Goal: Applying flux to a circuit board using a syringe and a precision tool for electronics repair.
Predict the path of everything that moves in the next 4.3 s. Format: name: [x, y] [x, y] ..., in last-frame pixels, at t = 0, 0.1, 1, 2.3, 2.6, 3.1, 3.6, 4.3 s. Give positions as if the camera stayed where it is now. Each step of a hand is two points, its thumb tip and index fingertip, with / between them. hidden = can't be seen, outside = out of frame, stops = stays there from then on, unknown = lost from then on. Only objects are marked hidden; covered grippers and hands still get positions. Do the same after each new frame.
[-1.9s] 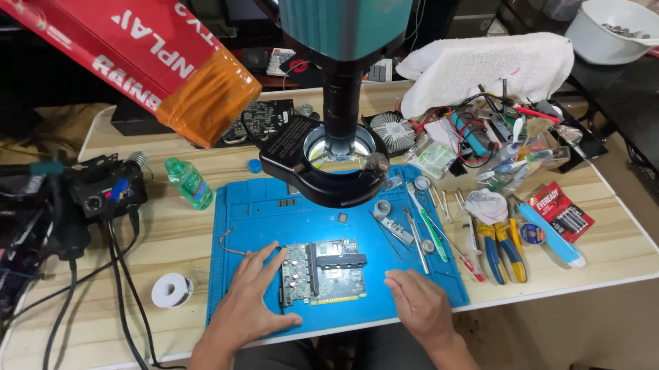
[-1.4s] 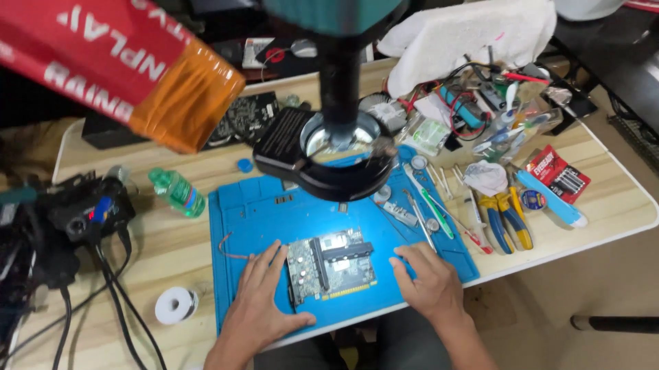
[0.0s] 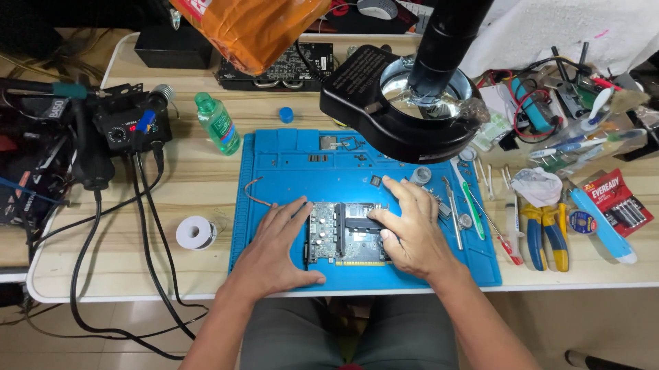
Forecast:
left hand: [318, 282]/[310, 207] [321, 282]/[310, 207] [322, 282]/[307, 201] [316, 283]/[308, 208] [316, 281]/[309, 209] [320, 253]/[308, 203] [303, 160]/[299, 167] [301, 160]/[301, 162]
right hand: [384, 231]/[371, 215] [392, 227]/[377, 211] [398, 272]/[402, 259] [392, 234]/[385, 224] [391, 235]/[384, 224] [412, 228]/[409, 211] [417, 223]/[414, 211] [416, 224]/[412, 211]

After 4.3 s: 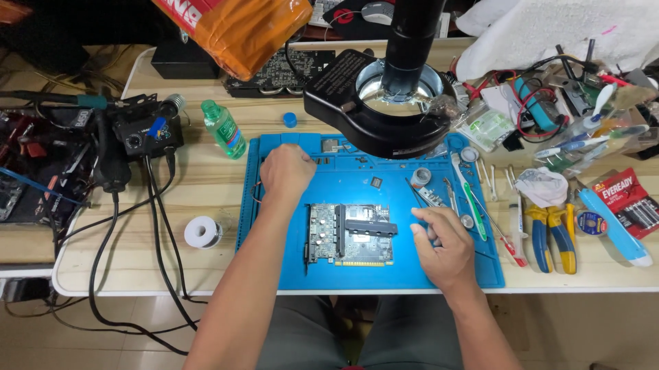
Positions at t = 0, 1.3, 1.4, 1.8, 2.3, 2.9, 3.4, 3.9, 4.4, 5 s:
black precision tweezers: [418, 196] [418, 196] [418, 196] [418, 196] [418, 196] [434, 204] [456, 228] [454, 230] [458, 232] [436, 208]
tiny dark chip: [313, 161] hidden hidden [360, 197] stops
left hand: [305, 163]/[306, 165] [355, 193]/[352, 200] [351, 190]/[350, 198] [339, 183]/[339, 190] [316, 217]/[318, 210] [317, 221]/[309, 202] [317, 220]/[310, 200] [318, 220]/[311, 220] [315, 219]/[310, 204] [315, 221]/[309, 204]
right hand: [417, 225]/[413, 212] [415, 225]/[409, 215] [416, 225]/[409, 216] [457, 223]/[461, 223] [428, 233]/[433, 226] [438, 227]/[438, 232] [437, 238]/[437, 222] [437, 238]/[436, 224] [441, 237]/[442, 226] [420, 208]/[425, 198]

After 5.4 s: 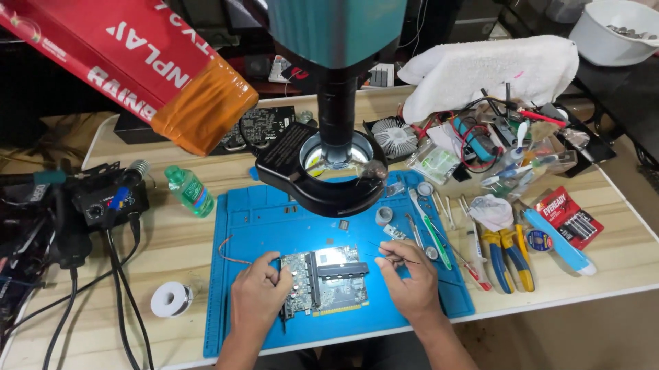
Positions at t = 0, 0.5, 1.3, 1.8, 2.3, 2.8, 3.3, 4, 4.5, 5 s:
black precision tweezers: [396, 260] [398, 258] [337, 235] [333, 233] [344, 243] [365, 251] stops
right hand: [381, 259]/[382, 245] [381, 259]/[382, 246] [345, 234]/[345, 226] [345, 232]/[343, 225] [356, 243]/[354, 234] [360, 251]/[360, 242] [363, 256]/[359, 249] stops

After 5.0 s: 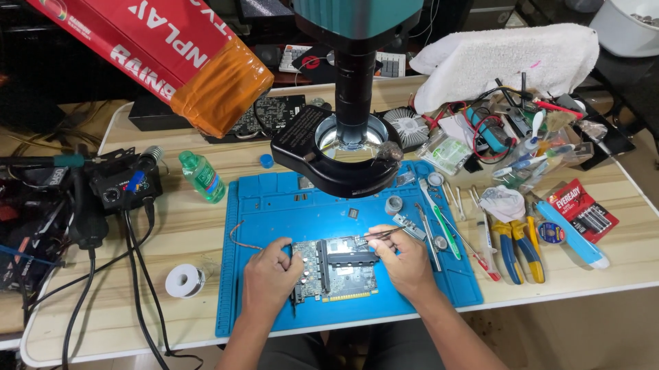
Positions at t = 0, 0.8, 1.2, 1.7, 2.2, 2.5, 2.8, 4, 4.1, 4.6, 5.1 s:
left hand: [296, 257]/[291, 243] [297, 257]/[291, 242] [297, 257]/[292, 243] [297, 257]/[291, 243] [296, 257]/[291, 243] [297, 257]/[292, 244] [296, 256]/[292, 244] [306, 242]/[310, 238] [325, 235]/[328, 238] [342, 236]/[340, 241] [343, 237]/[341, 243]

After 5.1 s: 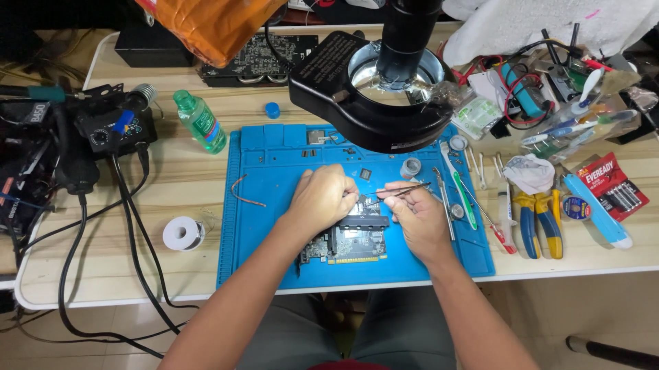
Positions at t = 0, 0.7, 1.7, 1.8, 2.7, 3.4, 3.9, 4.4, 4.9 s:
black precision tweezers: [402, 190] [406, 190] [418, 194] [409, 198] [402, 199] [393, 205] stops
left hand: [352, 199]/[349, 205] [356, 194]/[350, 202] [306, 180]/[307, 192] [294, 186]/[287, 210] [294, 207]/[293, 204] [299, 209]/[294, 205] [303, 214]/[297, 207] stops
right hand: [387, 197]/[384, 186] [393, 196]/[389, 187] [400, 194]/[399, 189] [391, 201]/[393, 194] [389, 200]/[389, 194] [379, 208]/[379, 201] [384, 208]/[383, 203] [385, 207]/[384, 205] [383, 207]/[382, 200]

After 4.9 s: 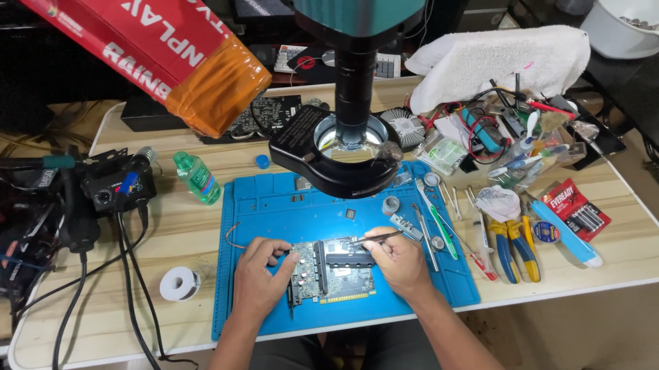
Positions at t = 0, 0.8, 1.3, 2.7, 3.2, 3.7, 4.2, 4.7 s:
black precision tweezers: [378, 237] [374, 240] [376, 240] [384, 226] [377, 219] stops
right hand: [369, 244]/[367, 237] [365, 246]/[361, 245] [367, 245]/[364, 241] [371, 229]/[365, 226] [368, 223]/[365, 221] stops

